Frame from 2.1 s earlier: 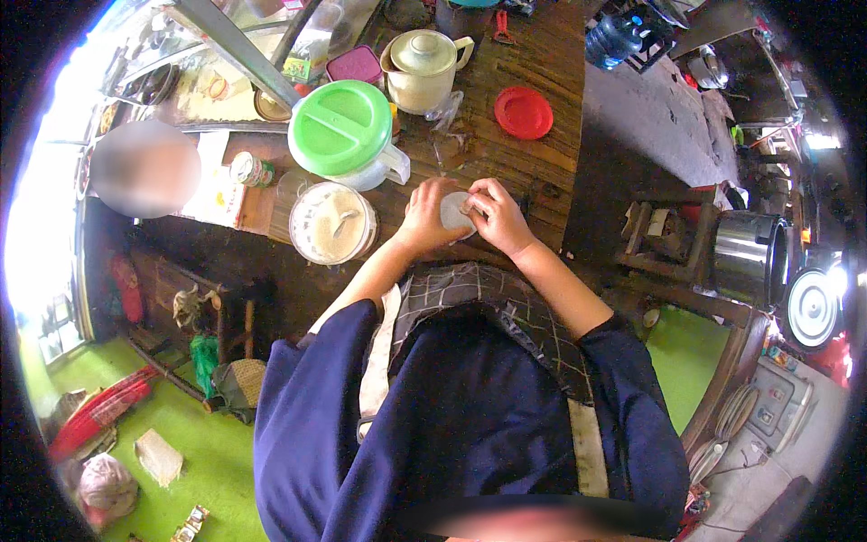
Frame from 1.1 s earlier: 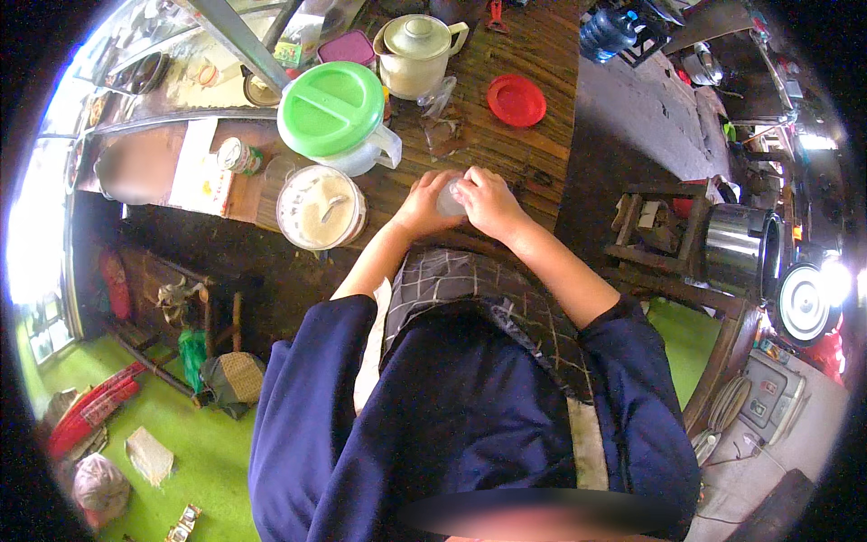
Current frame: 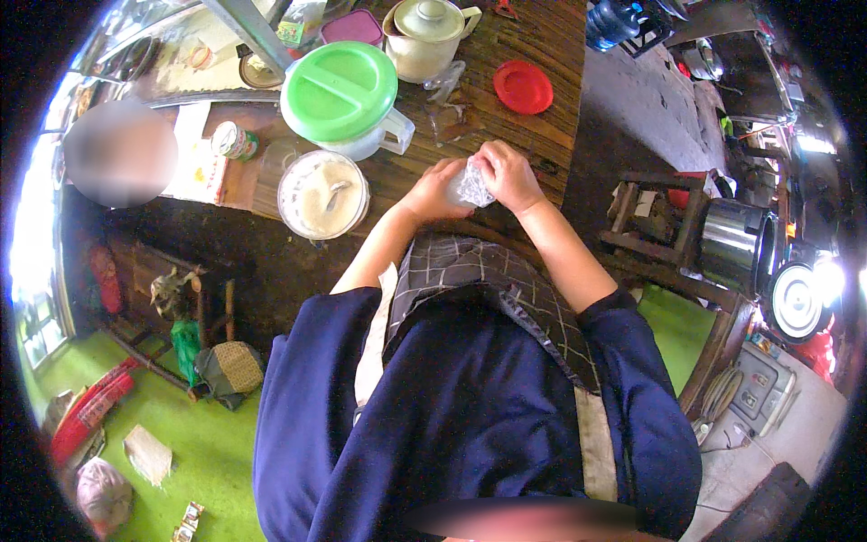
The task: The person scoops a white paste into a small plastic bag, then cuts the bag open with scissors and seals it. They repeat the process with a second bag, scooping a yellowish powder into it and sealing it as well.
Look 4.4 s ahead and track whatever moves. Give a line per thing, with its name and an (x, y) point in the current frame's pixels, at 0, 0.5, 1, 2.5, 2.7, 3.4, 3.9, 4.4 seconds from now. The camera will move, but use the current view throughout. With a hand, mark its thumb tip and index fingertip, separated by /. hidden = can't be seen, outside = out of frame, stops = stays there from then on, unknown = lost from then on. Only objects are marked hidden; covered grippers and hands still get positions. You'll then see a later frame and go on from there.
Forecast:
plastic bag of white ice: (470, 184) (474, 188) (476, 185) (472, 202) (478, 203) (495, 200) (494, 202) (510, 205)
dark stone pestle: hidden hidden hidden (501, 199) (527, 200) (716, 221) (529, 197) (552, 184)
left hand: (466, 211)/(466, 161) (471, 211)/(476, 162) (476, 206)/(474, 159) (455, 139)/(481, 145) (463, 139)/(492, 148) (498, 138)/(523, 153) (506, 141)/(529, 157) (520, 149)/(522, 147)
right hand: (473, 163)/(481, 161) (483, 176)/(488, 175) (479, 196)/(494, 184) (510, 213)/(501, 185) (480, 208)/(485, 181) (637, 244)/(642, 173) (557, 232)/(570, 183) (532, 213)/(546, 184)

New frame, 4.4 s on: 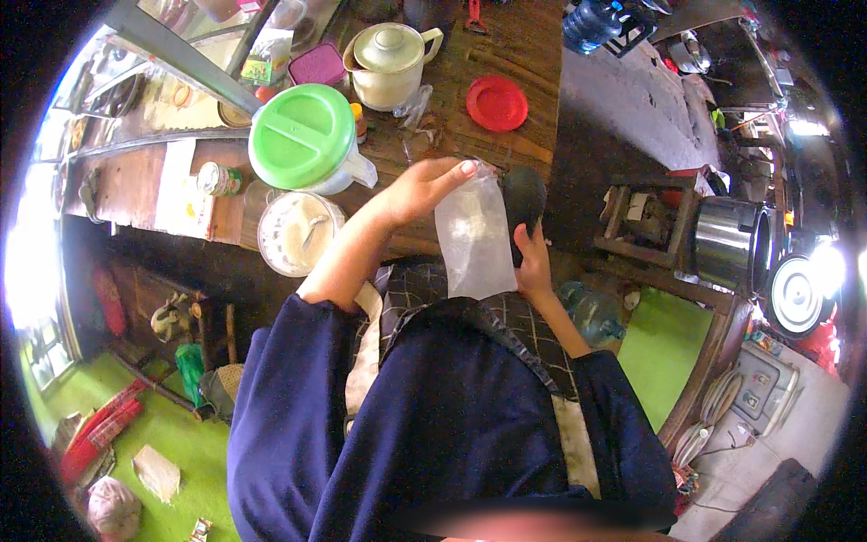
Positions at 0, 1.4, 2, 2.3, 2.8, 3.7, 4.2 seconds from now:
plastic bag of white ice: (474, 236) (457, 243) (430, 212) (426, 213) (437, 216) (451, 238) (446, 239)
dark stone pestle: (523, 206) (519, 207) (558, 214) (691, 264) (495, 202) (616, 208) (709, 288)
left hand: (479, 179)/(486, 174) (466, 196)/(471, 181) (404, 144)/(455, 146) (406, 144)/(463, 152) (418, 156)/(466, 143) (443, 157)/(468, 165) (439, 156)/(478, 168)
right hand: (502, 238)/(518, 206) (510, 248)/(510, 213) (535, 251)/(551, 188) (670, 293)/(633, 237) (490, 240)/(516, 197) (630, 264)/(584, 223) (677, 335)/(638, 270)

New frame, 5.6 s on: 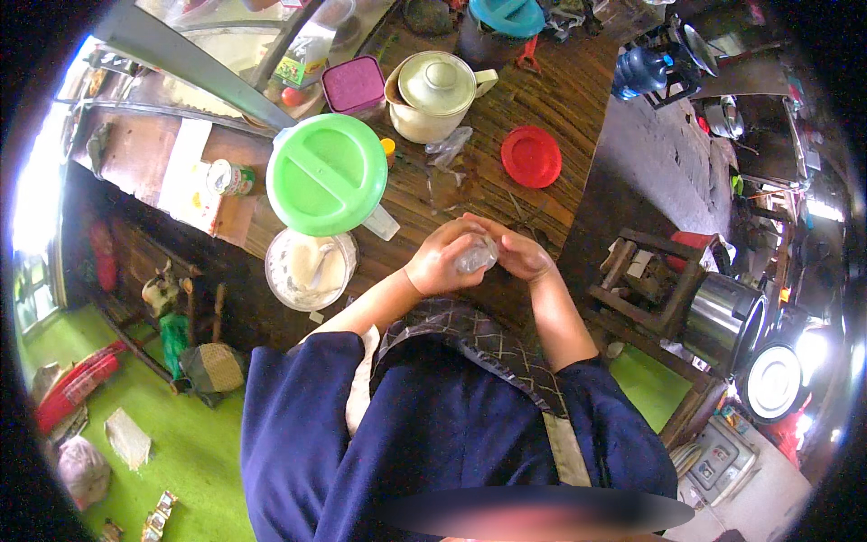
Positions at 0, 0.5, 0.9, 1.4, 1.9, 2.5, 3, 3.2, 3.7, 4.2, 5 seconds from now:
plastic bag of white ice: (474, 255) (471, 264) (469, 263) (446, 265) (435, 266) stops
small clear bag of amber liquid: (448, 165) (448, 167) (450, 166) (450, 166) (451, 167) (466, 188) (529, 297) (552, 347) (552, 369) (459, 377) (427, 344)
left hand: (480, 268)/(485, 242) (468, 275)/(489, 252) (467, 276)/(480, 252) (414, 252)/(425, 230) (404, 244)/(402, 230) (390, 242)/(387, 226) (570, 264)/(585, 162) (692, 376)/(683, 297) (635, 443)/(627, 380) (457, 403)/(448, 378) (413, 324)/(408, 326)
right hand: (504, 240)/(468, 217) (456, 137)/(474, 120) (476, 228)/(462, 222) (466, 201)/(463, 189) (460, 139)/(465, 134) (499, 171)/(495, 172) (662, 271)/(646, 258) (693, 373)/(708, 329) (539, 383)/(554, 339) (489, 372)/(477, 332) (435, 344)/(437, 316)

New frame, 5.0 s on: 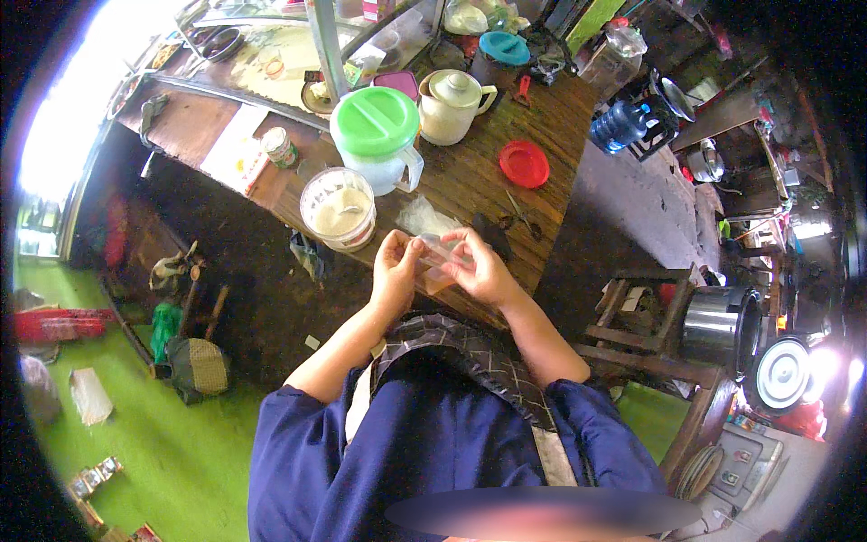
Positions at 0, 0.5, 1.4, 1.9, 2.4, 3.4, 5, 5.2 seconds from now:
small clear bag of amber liquid: (436, 263) (457, 213) (472, 166) (470, 167) (479, 167) (480, 163) hidden (442, 120)
pitcher with blue lid: (499, 62) (499, 62) (500, 70) (513, 78) (541, 134) (530, 120) (525, 89) (525, 89)
left hand: (425, 242)/(420, 249) (454, 202)/(453, 206) (456, 169)/(464, 169) (452, 168)/(462, 166) (484, 176)/(479, 164) (484, 177)/(481, 160) unknown
right hand: (443, 262)/(447, 237) (503, 174)/(490, 176) (519, 39)/(506, 47) (544, 53)/(533, 55) (582, 111)/(575, 115) (557, 122)/(554, 125) (535, 143)/(525, 146) (469, 194)/(464, 194)

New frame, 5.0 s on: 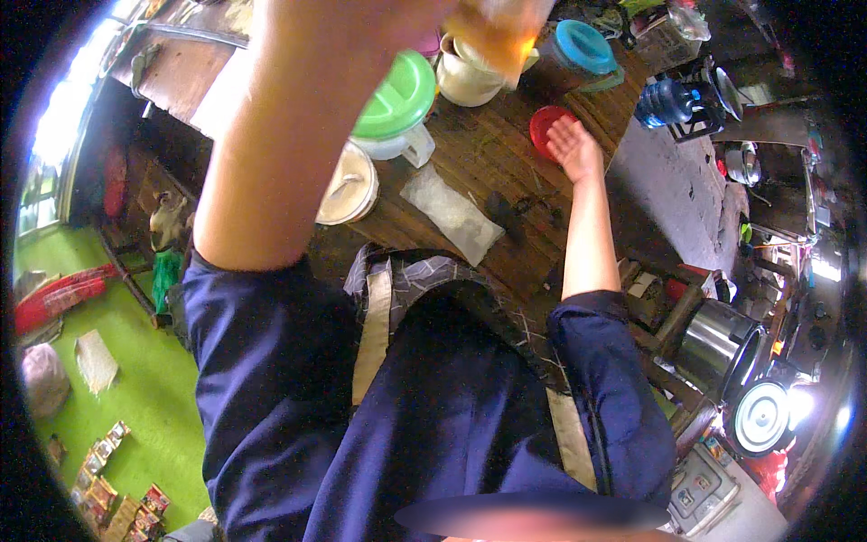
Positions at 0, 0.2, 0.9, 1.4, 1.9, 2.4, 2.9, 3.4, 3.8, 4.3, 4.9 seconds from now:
plastic bag of white ice: (452, 214) (452, 214) (469, 221) (586, 281) (507, 261) (516, 278) (510, 280) (502, 275) (502, 276) (502, 281) (504, 288)
small clear bag of amber liquid: hidden (456, 147) (407, 248) (438, 235) (458, 211) (470, 213) (472, 220) (464, 222) hidden hidden hidden
right hand: (575, 122)/(561, 120) (489, 168)/(484, 162) (475, 188)/(464, 188) (628, 208)/(599, 203) (537, 197)/(510, 202) (547, 222)/(516, 219) (528, 226)/(499, 224) (502, 236)/(493, 220) (490, 241)/(494, 217) (475, 237)/(480, 217) (478, 251)/(479, 227)

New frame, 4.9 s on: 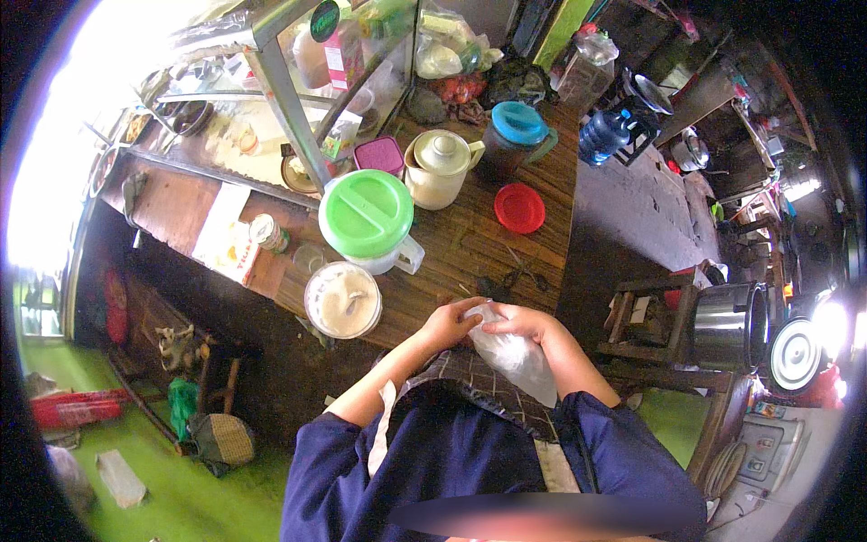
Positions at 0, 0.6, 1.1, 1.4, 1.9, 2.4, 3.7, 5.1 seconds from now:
plastic bag of white ice: (513, 355) (513, 355) (522, 358) (522, 355) (516, 353) (516, 356) (537, 344) (460, 221)
small clear bag of amber liquid: hidden hidden hidden hidden hidden hidden (464, 312) (406, 353)
left hand: (479, 321)/(482, 303) (481, 322)/(483, 303) (483, 327)/(492, 311) (481, 325)/(489, 315) (470, 320)/(475, 316) (475, 316)/(482, 309) (455, 302)/(462, 306) (385, 340)/(401, 337)
right hand: (482, 331)/(477, 311) (484, 344)/(479, 309) (490, 348)/(483, 311) (491, 342)/(484, 316) (512, 338)/(490, 315) (512, 334)/(490, 311) (550, 325)/(543, 309) (473, 201)/(478, 197)

